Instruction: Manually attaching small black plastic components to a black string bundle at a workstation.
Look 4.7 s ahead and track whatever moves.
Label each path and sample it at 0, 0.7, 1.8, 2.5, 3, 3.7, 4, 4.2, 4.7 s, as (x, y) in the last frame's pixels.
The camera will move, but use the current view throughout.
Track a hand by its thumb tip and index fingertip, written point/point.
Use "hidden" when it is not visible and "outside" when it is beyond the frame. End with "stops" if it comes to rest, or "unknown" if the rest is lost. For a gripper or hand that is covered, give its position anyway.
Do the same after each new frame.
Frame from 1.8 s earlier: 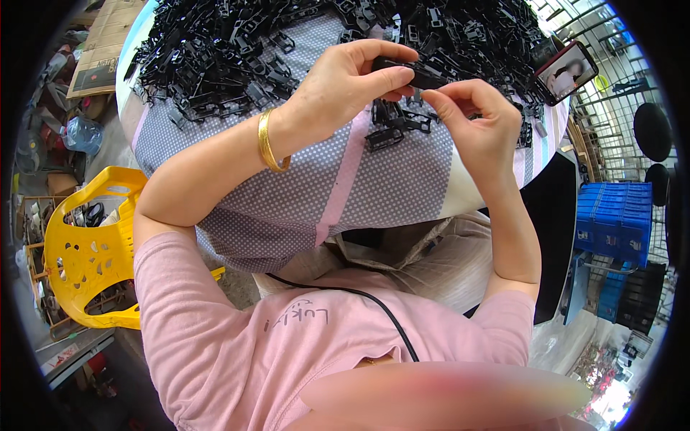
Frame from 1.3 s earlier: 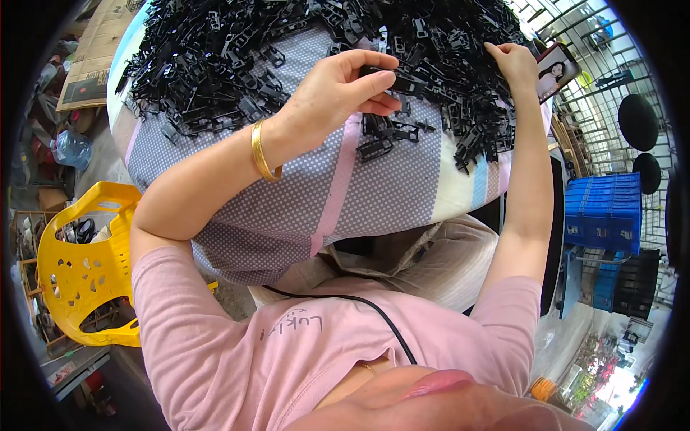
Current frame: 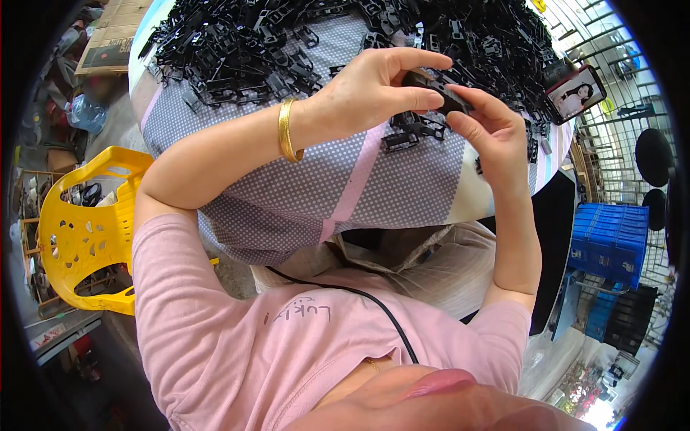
black plastic buckle body: hidden hidden (420, 48) (439, 95) (432, 91) (412, 45) (438, 78) (434, 86) (420, 79)
small black plastic clip: hidden hidden hidden hidden hidden (429, 103) (468, 92) (451, 84) (434, 77)
left hand: (435, 100)/(443, 66) (366, 34)/(393, 24) (401, 38)/(414, 24) (416, 80)/(434, 77) (434, 98)/(451, 71) (391, 31)/(408, 27) (414, 59)/(431, 56) (421, 75)/(436, 70) (431, 91)/(437, 68)
right hand: (450, 116)/(448, 84) (455, 213)/(452, 193) (488, 109)/(481, 91) (466, 120)/(472, 94) (449, 117)/(455, 94) (427, 108)/(424, 75) (474, 90)/(476, 63) (459, 89)/(458, 72) (446, 93)/(450, 79)

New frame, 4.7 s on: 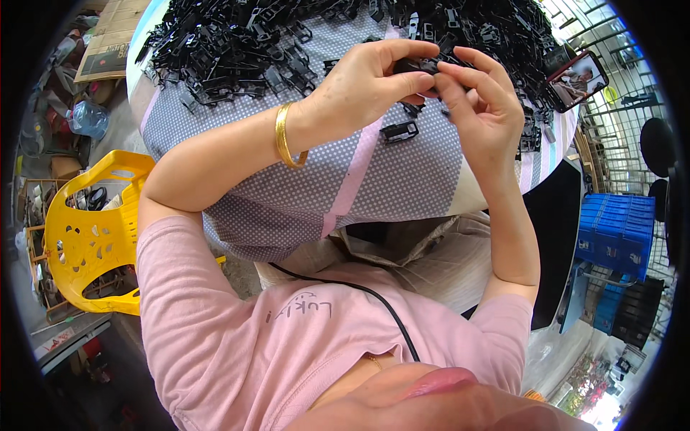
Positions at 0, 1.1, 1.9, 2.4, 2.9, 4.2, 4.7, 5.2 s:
black plastic slotted clip: (399, 133) (401, 134) (441, 85) hidden hidden hidden hidden hidden
small black plastic clip: hidden hidden hidden hidden hidden (468, 63) (451, 88) (435, 75)
left hand: (427, 81)/(433, 57) (371, 13)/(375, 10) (415, 88)/(438, 66) (407, 100)/(446, 60) (426, 72)/(435, 57) (400, 53)/(423, 62) (408, 63)/(428, 70) (425, 80)/(432, 58)
right hand: (443, 83)/(447, 68) (419, 158)/(417, 136) (452, 100)/(454, 83) (446, 102)/(444, 87) (451, 76)/(446, 54) (463, 83)/(465, 52) (438, 97)/(443, 68) (435, 95)/(438, 63)

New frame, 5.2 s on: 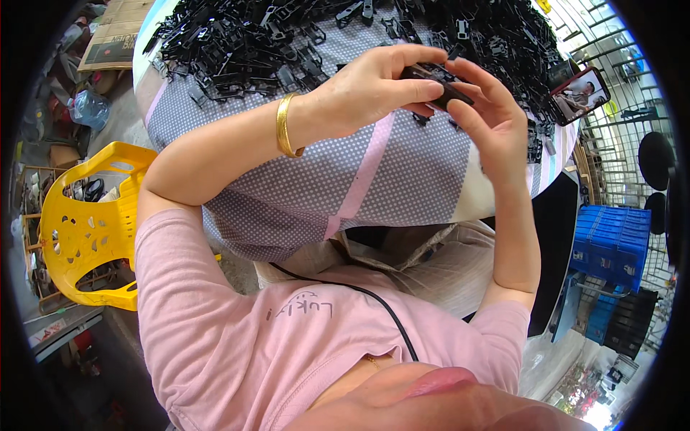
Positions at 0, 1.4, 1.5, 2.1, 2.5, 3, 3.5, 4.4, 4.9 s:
black plastic buckle body: hidden (415, 82) (416, 84) (428, 85) (433, 85) (432, 76) (425, 81) (430, 82) (462, 100)
small black plastic clip: hidden hidden hidden hidden hidden hidden (483, 43) (442, 83) hidden
left hand: (438, 88)/(444, 67) (419, 47)/(427, 72) (422, 53)/(432, 79) (426, 72)/(439, 72) (429, 69)/(443, 66) (416, 49)/(437, 63) (408, 53)/(430, 69) (429, 77)/(433, 66) (449, 81)/(460, 63)
right hand: (446, 103)/(450, 73) (452, 104)/(455, 67) (453, 104)/(457, 68) (447, 99)/(446, 84) (449, 105)/(443, 85) (514, 24)/(517, 19) (491, 39)/(488, 24) (441, 106)/(443, 78) (475, 120)/(470, 92)

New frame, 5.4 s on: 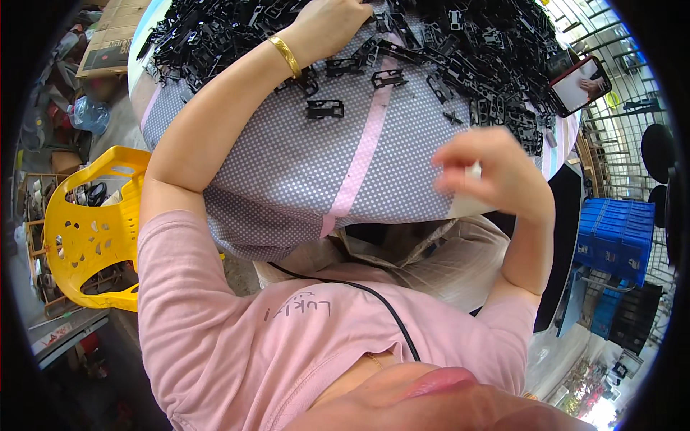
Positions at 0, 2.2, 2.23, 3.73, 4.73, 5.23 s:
black plastic buckle body: hidden (423, 83) (420, 79) (457, 196) hidden hidden
handful of black plastic parts: hidden hidden hidden hidden (365, 51) (379, 71)
left hand: (356, 24)/(355, 21) (413, 72)/(425, 63) (413, 69)/(426, 60) (411, 34)/(420, 3) (391, 28)/(393, 18) (394, 59)/(378, 40)
right hand: (441, 185)/(438, 164) (523, 55)/(527, 40) (526, 53)/(530, 38) (481, 200)/(472, 178) (422, 85)/(420, 63) (448, 97)/(448, 83)

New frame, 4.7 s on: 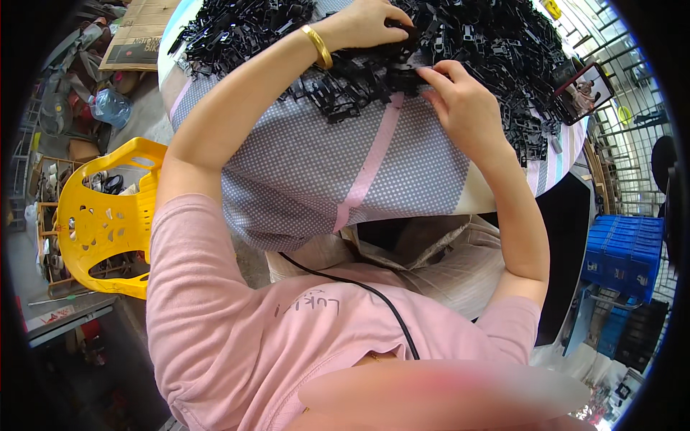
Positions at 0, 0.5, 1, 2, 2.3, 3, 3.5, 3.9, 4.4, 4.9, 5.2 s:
handful of black plastic parts: (379, 59) (392, 77) (393, 86) hidden hidden hidden hidden hidden hidden hidden hidden
black plastic buckle body: hidden hidden (417, 35) (440, 92) (445, 94) (453, 133) (444, 104) (441, 97) (446, 92) (446, 101) (450, 233)
black plastic slotted clip: hidden hidden (445, 118) (447, 98) hidden hidden hidden hidden hidden hidden hidden
small black plastic clip: hidden hidden hidden hidden hidden hidden (424, 26) (465, 85) (455, 89) hidden hidden
left hand: (403, 38)/(406, 29) (406, 67)/(392, 49) (414, 47)/(418, 29) (438, 68)/(450, 82) (437, 73)/(452, 86) (445, 109)/(455, 110) (431, 93)/(445, 98) (424, 81)/(445, 84) (435, 84)/(444, 77) (444, 107)/(456, 78) (386, 40)/(389, 26)
right hand: (431, 91)/(429, 71) (455, 103)/(455, 90) (444, 135)/(437, 105) (454, 113)/(462, 104) (459, 109)/(466, 98) (456, 46)/(451, 36) (423, 15)/outside (463, 99)/(469, 68) (455, 112)/(465, 80) (463, 121)/(463, 99) (471, 230)/(465, 213)

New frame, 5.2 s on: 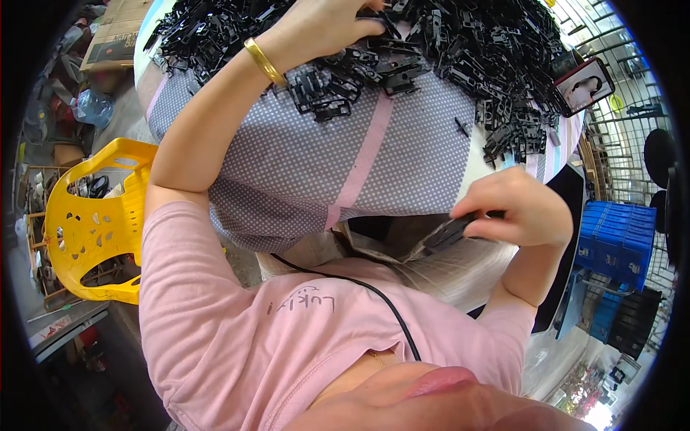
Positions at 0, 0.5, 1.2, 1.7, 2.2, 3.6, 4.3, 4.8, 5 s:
black plastic buckle body: hidden hidden (439, 94) (434, 88) (452, 117) (438, 98) (445, 87) (446, 84) (435, 84)
small black plastic clip: hidden hidden hidden hidden hidden (490, 67) (476, 81) (462, 85) (450, 88)
left hand: (380, 25)/(382, 9) (391, 11)/outside (428, 73)/(439, 78) (432, 69)/(449, 77) (441, 96)/(451, 92) (426, 81)/(439, 88) (426, 72)/(442, 76) (426, 71)/(438, 71) (433, 83)/(437, 69)
right hand: (471, 230)/(465, 212) (417, 103)/(416, 91) (464, 101)/(468, 66) (444, 103)/(443, 84) (531, 32)/(528, 17) (492, 82)/(496, 50) (474, 86)/(482, 62) (457, 102)/(464, 71) (449, 105)/(458, 71)

